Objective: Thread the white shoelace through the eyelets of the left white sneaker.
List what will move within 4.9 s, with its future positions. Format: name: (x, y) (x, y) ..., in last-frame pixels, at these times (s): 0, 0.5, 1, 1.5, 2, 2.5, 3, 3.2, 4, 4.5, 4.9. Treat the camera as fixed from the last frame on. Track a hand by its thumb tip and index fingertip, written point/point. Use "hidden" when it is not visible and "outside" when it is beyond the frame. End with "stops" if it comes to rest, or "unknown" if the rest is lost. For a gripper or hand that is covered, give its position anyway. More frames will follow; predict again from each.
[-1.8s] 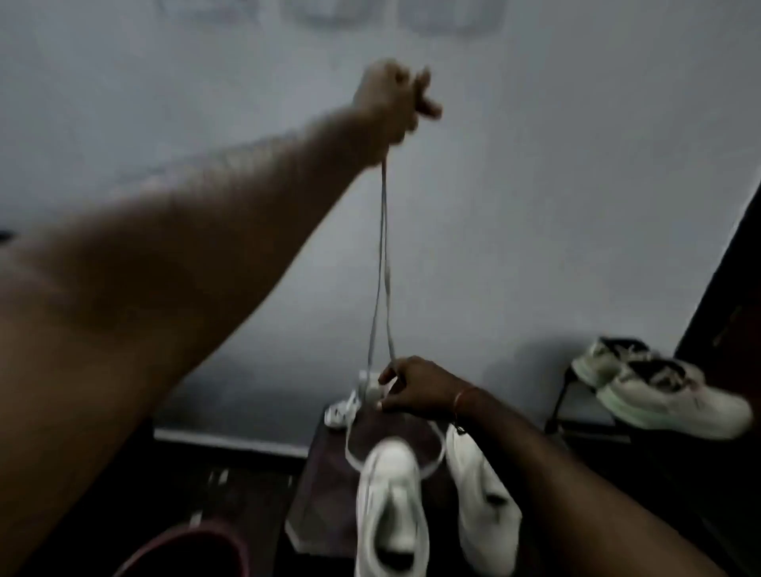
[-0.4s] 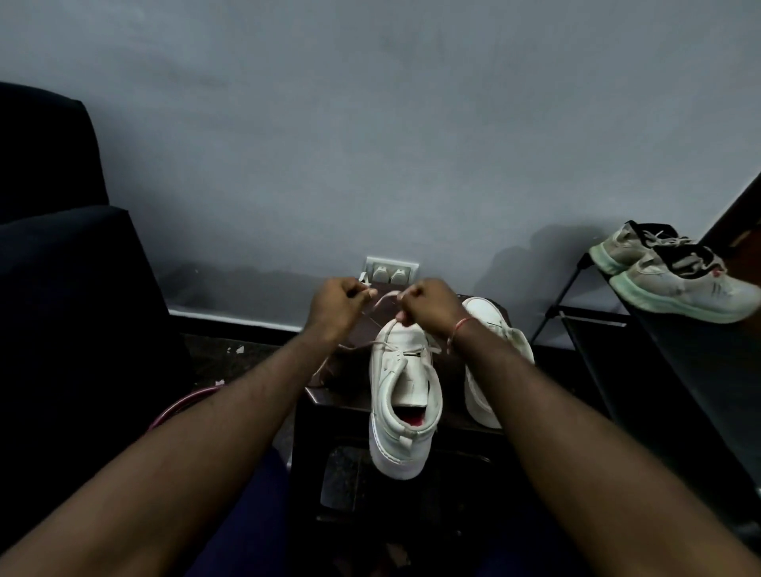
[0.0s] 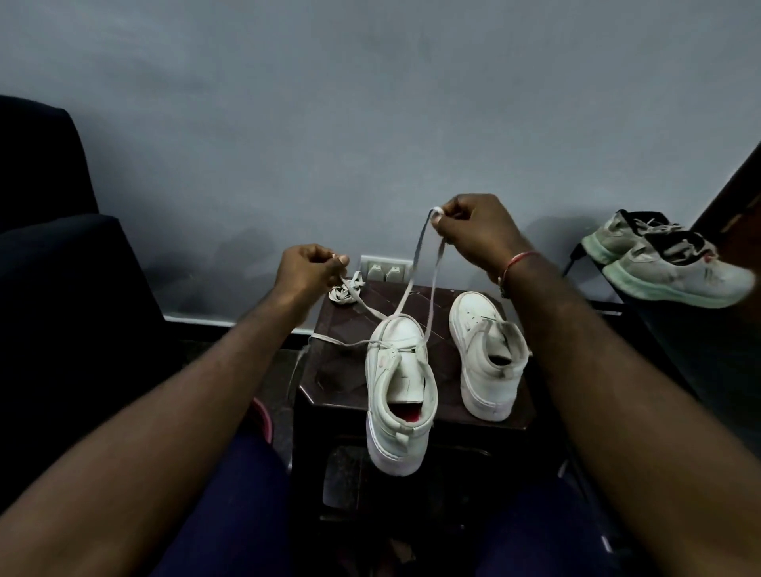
white shoelace: (410, 285) (391, 315) (423, 328) (428, 337) (431, 340) (427, 343) (420, 350) (421, 350) (415, 322) stops
left hand: (345, 260)/(339, 263) (367, 315)/(358, 315) (368, 349)/(377, 351) (387, 346)/(385, 338) (395, 351)/(392, 350) (394, 355)/(391, 352) (407, 363)/(403, 357) (399, 357)/(392, 360) (386, 345)/(390, 358) (392, 346)/(382, 359) (394, 349)/(385, 353)
right hand: (434, 219)/(437, 222) (410, 354)/(406, 368) (379, 361)/(397, 356) (393, 382)/(383, 362) (392, 389)/(385, 364) (395, 376)/(388, 367) (411, 368)/(390, 351) (399, 368)/(380, 348) (397, 363)/(390, 361) (399, 356)/(393, 360) (408, 355)/(402, 354)

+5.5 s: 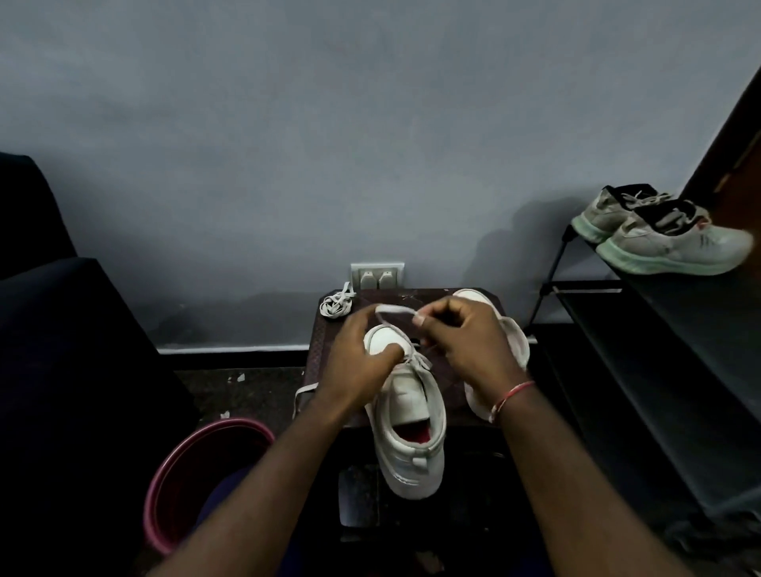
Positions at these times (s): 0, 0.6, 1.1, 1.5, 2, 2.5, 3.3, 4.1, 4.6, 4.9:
white shoelace: (398, 313) (366, 354) (417, 354) (420, 356) (418, 355) (423, 356) (415, 357) (421, 359) (413, 348) (408, 359)
left hand: (402, 343)/(393, 306) (323, 267)/(320, 282) (406, 356)/(398, 368) (405, 358)/(408, 365) (407, 354)/(411, 367) (417, 359)/(419, 367) (410, 362)/(411, 367) (410, 374)/(413, 360) (412, 376)/(390, 335) (419, 374)/(405, 345)
right hand: (417, 318)/(418, 320) (406, 359)/(413, 340) (433, 363)/(421, 374) (432, 369)/(415, 361) (427, 364)/(414, 359) (432, 368)/(427, 368) (423, 362)/(413, 364) (432, 321)/(424, 323) (428, 314)/(422, 333) (431, 315)/(420, 332)

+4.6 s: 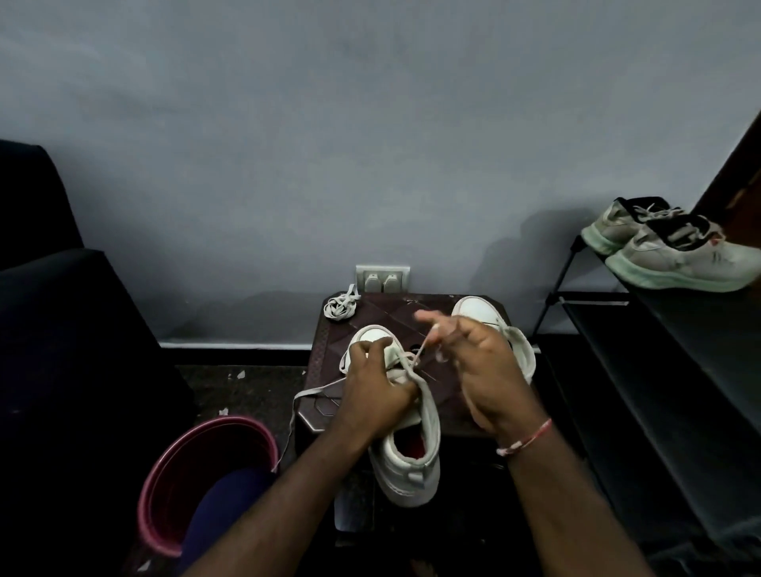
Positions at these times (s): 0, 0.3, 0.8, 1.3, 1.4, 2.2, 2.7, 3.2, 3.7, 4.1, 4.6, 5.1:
white shoelace: (417, 356) (412, 366) (384, 368) (406, 304) (406, 300) (403, 355) (411, 367) (434, 364) (413, 372) (421, 361) (426, 368) (434, 368)
left hand: (415, 383)/(394, 340) (422, 382)/(409, 351) (365, 345)/(358, 347) (416, 256)/(422, 247) (431, 246)/(439, 234) (408, 392)/(415, 360) (411, 391)/(412, 352) (416, 390)/(418, 357) (412, 392)/(403, 330) (408, 394)/(396, 333) (425, 383)/(421, 370) (428, 382)/(424, 355)
right hand: (434, 322)/(428, 341) (436, 322)/(425, 339) (408, 352)/(405, 367) (406, 354)/(403, 373) (403, 357)/(402, 374) (456, 309)/(440, 321) (428, 379)/(434, 386) (456, 294)/(447, 299) (431, 371)/(429, 370) (442, 315)/(433, 335) (449, 322)/(443, 348) (494, 289)/(483, 312)

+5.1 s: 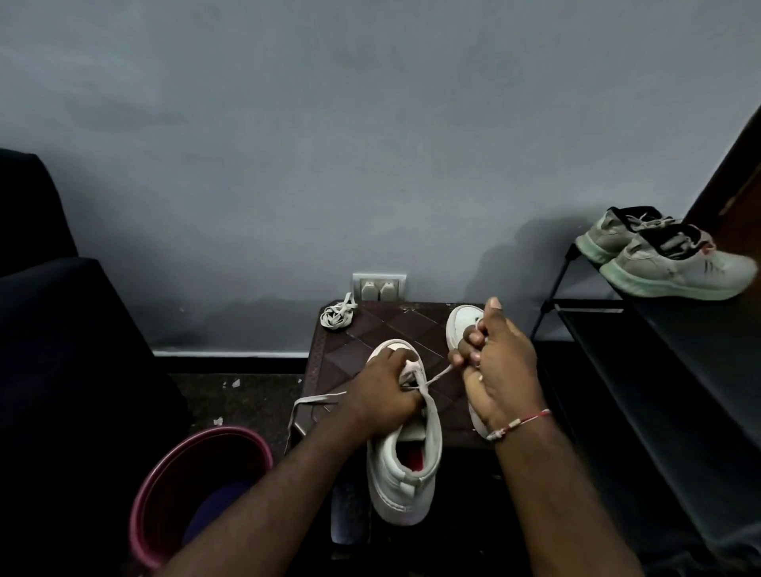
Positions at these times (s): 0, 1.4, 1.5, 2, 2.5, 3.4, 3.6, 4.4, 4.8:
white shoelace: (432, 378) (412, 382) (411, 381) (406, 383) (383, 384) (384, 362) (374, 357) (405, 359) (422, 377)
left hand: (425, 392)/(421, 365) (398, 385)/(399, 376) (393, 384)/(393, 383) (396, 382)/(386, 400) (341, 404)/(334, 395) (374, 302)/(375, 326) (357, 338)/(340, 321) (393, 331)/(398, 326) (422, 390)/(410, 383)
right hand: (491, 299)/(480, 323) (422, 342)/(412, 373) (427, 342)/(418, 370) (432, 340)/(428, 371) (425, 355)/(430, 363) (427, 307)/(426, 302) (427, 325)/(421, 319) (426, 340)/(414, 332) (437, 347)/(432, 351)

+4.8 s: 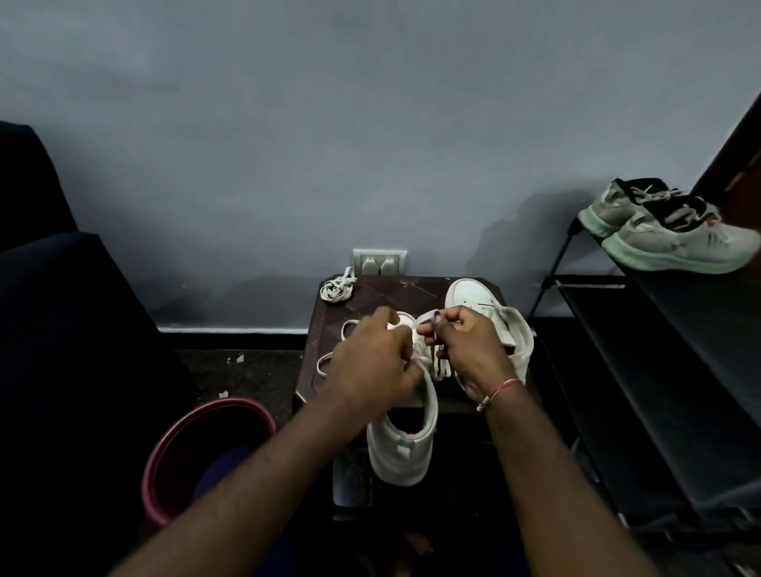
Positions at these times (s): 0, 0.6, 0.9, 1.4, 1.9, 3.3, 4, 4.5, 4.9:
white shoelace: (420, 346) (351, 345) (348, 345) (346, 347) (340, 346) (387, 338) (384, 342) stops
left hand: (419, 358)/(407, 352) (388, 348)/(391, 347) (393, 351)/(395, 354) (401, 357)/(397, 355) (410, 360)/(409, 352) (393, 349)/(387, 361) (366, 357)/(386, 354) (371, 357)/(390, 353) (390, 351)/(389, 353)
right hand: (435, 318)/(430, 321) (424, 343)/(428, 334) (426, 343)/(439, 333) (414, 354)/(424, 342) (411, 365)/(429, 319) (404, 308)/(397, 308) (408, 345)/(401, 347) (399, 342)/(396, 345) (395, 356)/(392, 347)

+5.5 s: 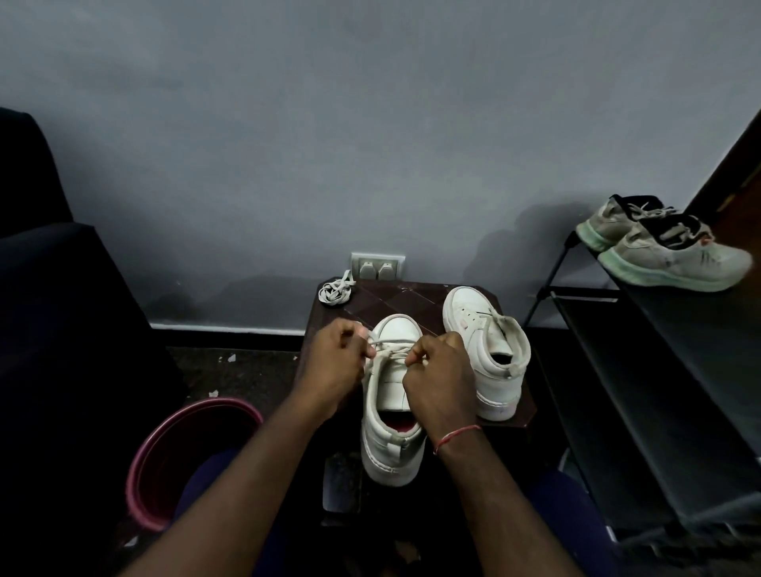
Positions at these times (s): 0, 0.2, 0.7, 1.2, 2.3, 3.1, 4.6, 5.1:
white shoelace: (388, 350) (387, 350) (386, 347) (385, 353) (384, 351) (362, 366) (363, 331) (349, 349)
left hand: (363, 329)/(368, 336) (378, 352)/(378, 354) (383, 358)/(364, 368) (353, 310)/(359, 326) (378, 327)/(383, 334) (337, 379)/(317, 375) (351, 317)/(355, 332) (332, 342)/(327, 320)
right hand: (420, 368)/(407, 366) (398, 355)/(411, 380) (375, 369)/(393, 375) (376, 368)/(394, 377) (377, 362)/(393, 370) (388, 364)/(397, 368) (386, 366)/(396, 371) (377, 362)/(393, 382)

